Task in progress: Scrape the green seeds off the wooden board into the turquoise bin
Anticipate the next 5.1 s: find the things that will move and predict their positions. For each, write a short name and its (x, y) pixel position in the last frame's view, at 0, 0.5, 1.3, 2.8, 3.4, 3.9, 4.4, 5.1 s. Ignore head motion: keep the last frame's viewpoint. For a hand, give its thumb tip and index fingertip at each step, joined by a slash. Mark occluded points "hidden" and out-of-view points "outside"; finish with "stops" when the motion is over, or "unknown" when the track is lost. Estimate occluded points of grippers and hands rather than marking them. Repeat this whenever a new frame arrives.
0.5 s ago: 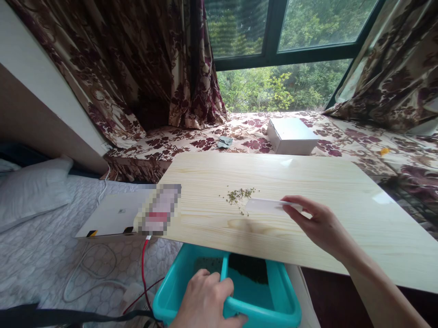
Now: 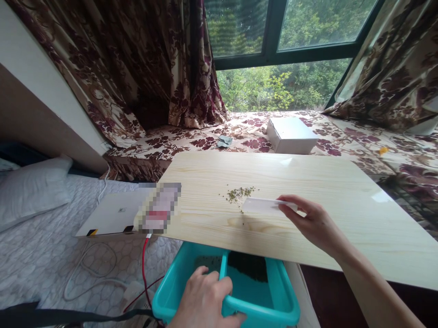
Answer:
white plastic scraper card: (268, 207) (265, 206) (264, 207) (244, 212) (279, 208) (275, 194) (273, 196) (272, 205)
turquoise two-compartment bin: (226, 286) (225, 286) (225, 286) (221, 286) (233, 290) stops
left hand: (234, 312)/(227, 300) (235, 314)/(226, 300) (235, 314)/(226, 299) (229, 310)/(222, 301) outside/(233, 304) outside/(234, 302) (252, 325)/(234, 303) (249, 327)/(234, 304)
right hand: (282, 204)/(277, 202) (277, 202)/(273, 200) (276, 202)/(273, 200) (254, 205)/(251, 203) (291, 207)/(288, 201) (287, 191)/(284, 186) (283, 193)/(280, 189) (283, 199)/(281, 195)

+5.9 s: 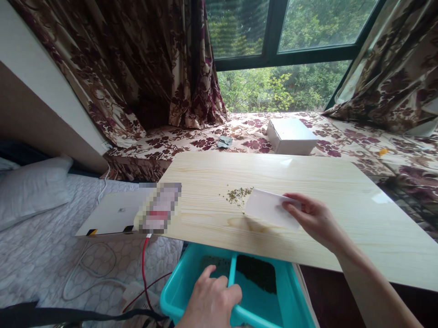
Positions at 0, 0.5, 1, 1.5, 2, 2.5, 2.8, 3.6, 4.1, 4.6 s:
white plastic scraper card: (271, 208) (270, 210) (272, 230) (279, 209) (267, 218) (251, 244) (271, 213) (262, 214) (264, 224) (260, 220)
turquoise two-compartment bin: (235, 289) (234, 289) (229, 288) (237, 291) (246, 292) stops
left hand: outside/(233, 303) outside/(234, 304) (240, 321)/(228, 302) outside/(236, 306) outside/(244, 307) outside/(246, 306) outside/(246, 303) stops
right hand: (282, 203)/(280, 198) (281, 203)/(278, 199) (283, 220)/(280, 218) (290, 203)/(289, 199) (278, 210)/(276, 207) (261, 229)/(258, 226) (284, 205)/(282, 202) (271, 204)/(269, 201) (274, 210)/(273, 208) (269, 211)/(267, 208)

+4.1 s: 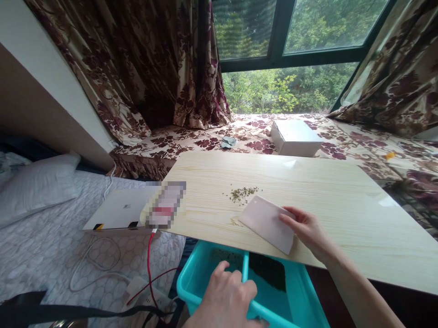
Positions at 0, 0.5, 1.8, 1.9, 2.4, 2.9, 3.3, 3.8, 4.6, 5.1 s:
white plastic scraper card: (268, 223) (263, 219) (252, 198) (256, 203) (264, 205) (249, 203) (250, 209) (256, 208) (245, 208) (262, 229)
turquoise two-compartment bin: (248, 287) (248, 287) (229, 283) (228, 282) (229, 283) (228, 282) (228, 283) (222, 278) stops
left hand: (263, 327)/(247, 301) (264, 327)/(247, 301) (239, 314)/(228, 294) (240, 315)/(228, 294) (240, 314)/(227, 293) (239, 314)/(226, 295) (238, 315)/(227, 295) (229, 303)/(222, 293) stops
right hand: (278, 210)/(277, 208) (273, 211)/(271, 208) (268, 199)/(260, 197) (272, 202)/(264, 201) (278, 204)/(272, 203) (264, 203)/(257, 200) (263, 206)/(256, 203) (272, 208)/(265, 202) (259, 206)/(251, 201) (277, 221)/(269, 218)

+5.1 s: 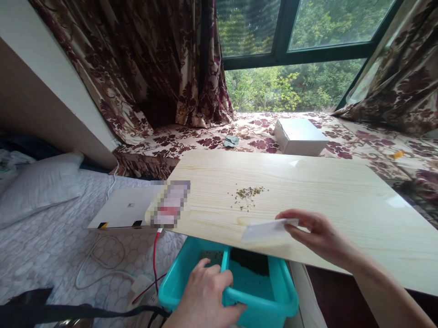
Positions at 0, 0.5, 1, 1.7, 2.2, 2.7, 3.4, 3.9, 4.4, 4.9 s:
white plastic scraper card: (270, 230) (267, 209) (265, 203) (265, 203) (259, 208) (241, 207) (264, 239) (288, 193) (283, 186) (283, 201)
left hand: (236, 305)/(229, 294) (237, 306)/(228, 294) (237, 307)/(229, 293) (237, 308)/(229, 293) (235, 305)/(227, 294) (233, 305)/(225, 295) (237, 307)/(227, 294) (248, 320)/(235, 293) stops
right hand: (285, 222)/(277, 219) (282, 207)/(275, 201) (279, 201)/(273, 195) (277, 201)/(271, 197) (275, 204)/(268, 200) (254, 203)/(246, 202) (281, 228)/(273, 228) (303, 193)/(299, 188) (294, 188)/(289, 183) (297, 202)/(291, 198)

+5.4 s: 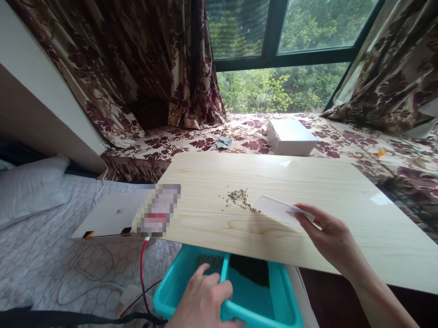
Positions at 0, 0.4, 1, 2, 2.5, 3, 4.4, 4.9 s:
white plastic scraper card: (282, 211) (287, 215) (290, 221) (287, 220) (278, 221) (289, 219) (286, 221) (280, 217)
right hand: (298, 213)/(292, 207) (303, 217)/(297, 212) (306, 222)/(301, 218) (306, 221)/(298, 217) (296, 220)/(288, 216) (305, 225)/(298, 219) (304, 222)/(297, 219) (298, 219)/(290, 214)

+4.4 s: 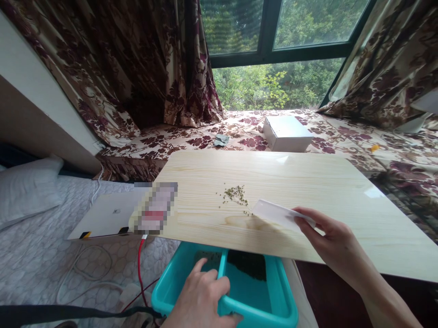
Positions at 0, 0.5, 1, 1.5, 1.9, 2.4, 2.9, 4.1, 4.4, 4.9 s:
white plastic scraper card: (281, 215) (275, 212) (271, 212) (276, 207) (275, 211) (269, 215) (269, 245) (263, 205) (275, 210) (268, 211)
left hand: (232, 313)/(222, 300) (232, 313)/(221, 302) (232, 313)/(222, 301) (233, 315)/(222, 301) (234, 316)/(222, 301) (231, 313)/(221, 302) (228, 313)/(220, 305) (235, 322)/(222, 303) (231, 317)/(220, 305) (229, 313)/(220, 302)
right hand: (299, 216)/(292, 213) (293, 213)/(285, 209) (288, 214)/(280, 209) (292, 211)/(284, 204) (291, 212)/(283, 205) (286, 215)/(277, 212) (286, 236)/(278, 232) (278, 204)/(270, 200) (291, 213)/(283, 207) (282, 212)/(275, 206)

